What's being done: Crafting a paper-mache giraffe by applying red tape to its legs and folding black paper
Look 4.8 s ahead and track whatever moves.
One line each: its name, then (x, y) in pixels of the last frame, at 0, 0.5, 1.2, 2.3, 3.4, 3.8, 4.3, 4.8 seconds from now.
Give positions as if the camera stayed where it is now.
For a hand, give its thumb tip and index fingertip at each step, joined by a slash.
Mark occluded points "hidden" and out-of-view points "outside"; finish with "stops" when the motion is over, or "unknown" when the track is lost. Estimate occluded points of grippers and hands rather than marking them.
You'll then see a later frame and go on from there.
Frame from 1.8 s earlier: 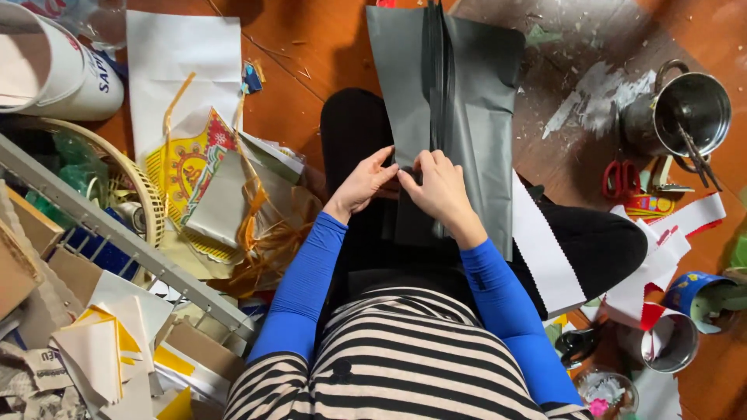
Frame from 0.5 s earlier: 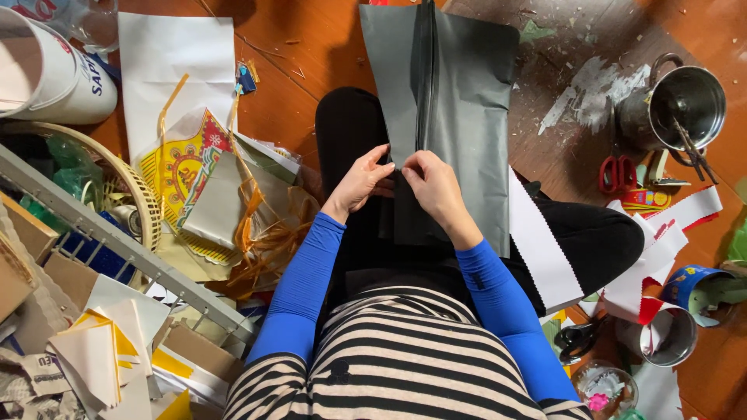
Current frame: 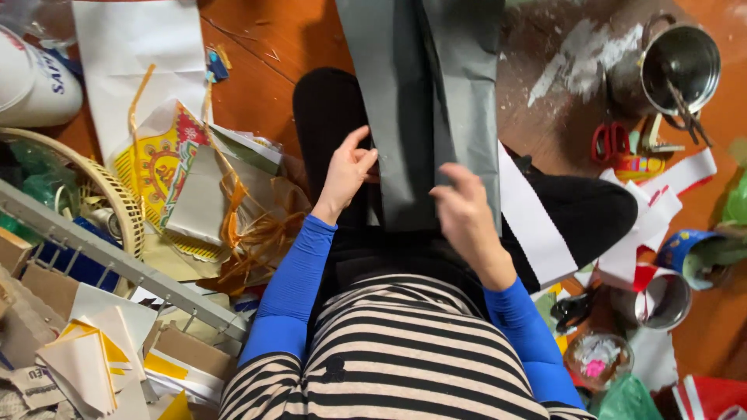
left hand: (372, 153)/(363, 130) (415, 136)/(413, 134) (412, 132)/(414, 136) (416, 132)/(414, 137) (415, 133)/(413, 138) (415, 135)/(412, 139) (410, 139)/(407, 129) (411, 142)/(419, 135)
right hand: (436, 194)/(431, 188) (439, 200)/(446, 173) (429, 207)/(437, 182) (428, 209)/(439, 183) (429, 209)/(441, 182) (427, 211)/(441, 184) (456, 198)/(448, 179) (406, 124)/(429, 91)

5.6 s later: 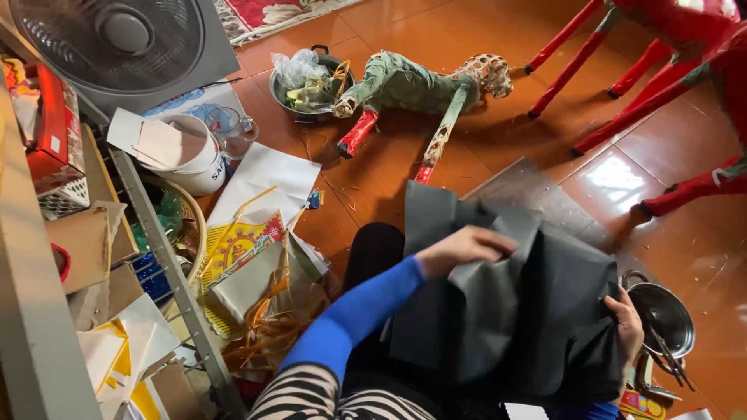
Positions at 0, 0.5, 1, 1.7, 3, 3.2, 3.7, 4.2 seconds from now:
stack of black paper sheets: (543, 309) (535, 317) (495, 322) (501, 300) (490, 294) (485, 284) (484, 303) (501, 317)
single black paper sheet: (490, 292) (532, 224) (407, 237) (418, 249) (289, 218) (295, 203) (300, 213) (300, 213)
left hand: (497, 262)/(512, 251) (598, 114)/(619, 92) (359, 210)/(356, 201) (453, 251)/(437, 209) (226, 252)/(222, 254) (279, 227)/(267, 220) (435, 248)/(420, 221) (495, 276)/(500, 260)
right hand: (612, 302)/(613, 284) (604, 300)/(600, 277) (555, 308)/(557, 289) (525, 303)/(532, 284) (562, 325)/(559, 310) (557, 319)/(569, 299) (553, 340)/(567, 318) (582, 348)/(596, 322)

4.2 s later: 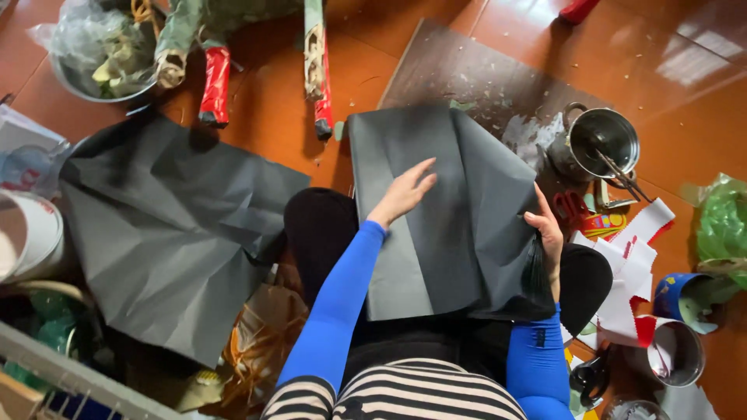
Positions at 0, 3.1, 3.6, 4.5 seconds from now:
white paper strip with serrated edges: (533, 360) (533, 360) (533, 360) (453, 221)
left hand: (430, 177)/(428, 156) (377, 139)/(383, 130) (346, 159)/(346, 150) (308, 54)/(305, 55)
right hand: (530, 214)/(536, 180) outside (587, 209)/(581, 199) (477, 238)/(473, 216)

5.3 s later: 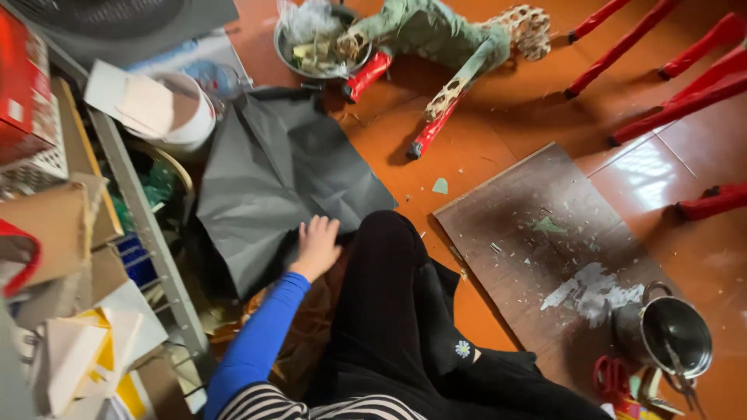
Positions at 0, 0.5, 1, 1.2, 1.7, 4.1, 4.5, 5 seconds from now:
single black paper sheet: (280, 181) (298, 182) (281, 235) (324, 254) (386, 267) (386, 222) (385, 279) (466, 220)
left hand: (339, 249)/(338, 221) (282, 221)/(279, 222) (285, 189)/(282, 183) (324, 217)/(332, 207) (392, 311)/(388, 309) (270, 138)/(280, 129) (273, 160)/(273, 156) (327, 55)/(321, 57)

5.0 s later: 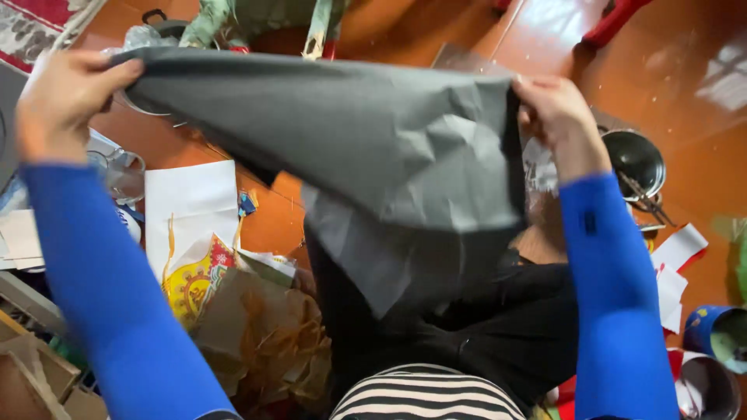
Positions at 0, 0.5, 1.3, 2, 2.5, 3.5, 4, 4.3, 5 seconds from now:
single black paper sheet: (373, 163) (353, 55) (408, 152) (420, 159) (423, 164) (431, 154) (429, 161) stops
left hand: (130, 69)/(127, 74) (122, 49)/(90, 13) (310, 194)/(313, 202) (312, 196)/(312, 197) (313, 194)/(315, 198) (320, 200)/(318, 195) (333, 192)/(329, 188) (314, 182)/(314, 177) (311, 177)/(307, 169)

